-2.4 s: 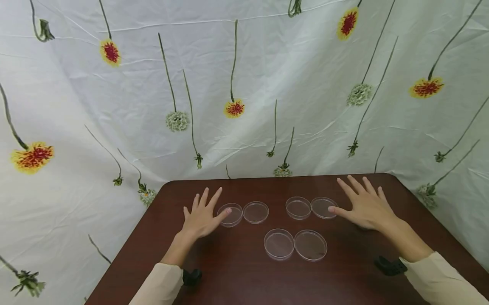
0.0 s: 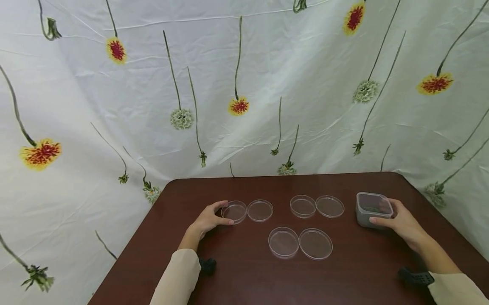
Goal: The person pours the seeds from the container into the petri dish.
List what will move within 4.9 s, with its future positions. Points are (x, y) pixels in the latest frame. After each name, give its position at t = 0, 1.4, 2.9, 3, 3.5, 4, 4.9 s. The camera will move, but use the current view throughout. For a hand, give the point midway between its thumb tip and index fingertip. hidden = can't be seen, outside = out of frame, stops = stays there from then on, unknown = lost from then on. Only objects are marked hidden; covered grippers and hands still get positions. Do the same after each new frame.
clear plastic seed container: (374, 210) (326, 187) (267, 184) (265, 184) (251, 186) (244, 189) (242, 191)
right hand: (367, 207) (318, 183) (261, 184) (258, 184) (246, 186) (239, 188) (236, 189)

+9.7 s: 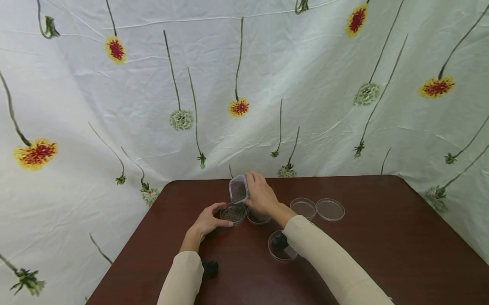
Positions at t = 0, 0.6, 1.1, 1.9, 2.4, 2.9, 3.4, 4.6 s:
clear plastic seed container: (239, 190) (238, 189) (239, 187) (239, 189) (239, 189) (243, 187) (251, 188) (271, 184)
right hand: (234, 187) (233, 187) (233, 187) (232, 185) (232, 185) (236, 183) (244, 183) (266, 178)

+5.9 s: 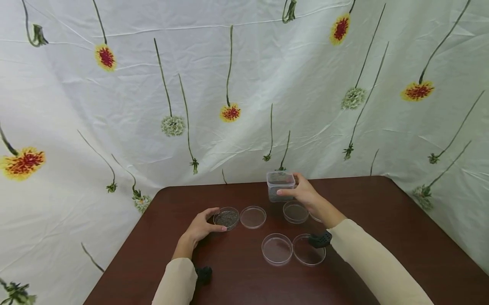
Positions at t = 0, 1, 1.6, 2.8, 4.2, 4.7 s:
clear plastic seed container: (280, 186) (296, 188) (309, 188) (338, 193) (355, 207) (355, 207)
right hand: (274, 182) (288, 183) (301, 183) (332, 190) (355, 196) (348, 181)

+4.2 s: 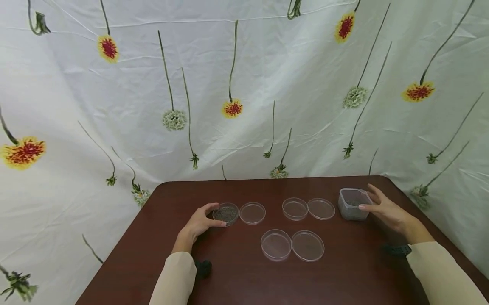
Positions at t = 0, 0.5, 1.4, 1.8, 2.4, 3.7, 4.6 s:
clear petri dish lid: (252, 213) (252, 213) (252, 213) (252, 213) (252, 213) (252, 214) (238, 207)
right hand: (354, 194) (347, 180) (308, 177) (285, 183) (255, 196) (242, 213) (228, 205)

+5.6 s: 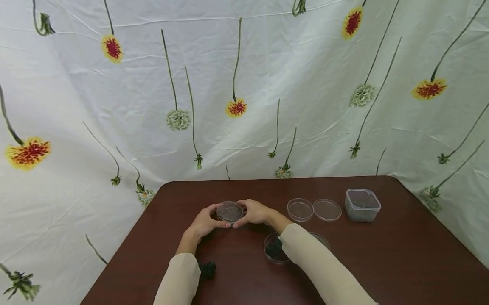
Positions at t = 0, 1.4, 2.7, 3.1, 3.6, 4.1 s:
left hand: (218, 213) (214, 208) (236, 190) (244, 189) (259, 189) (274, 193)
right hand: (225, 212) (232, 204) (265, 186) (276, 182) (289, 180) (307, 178)

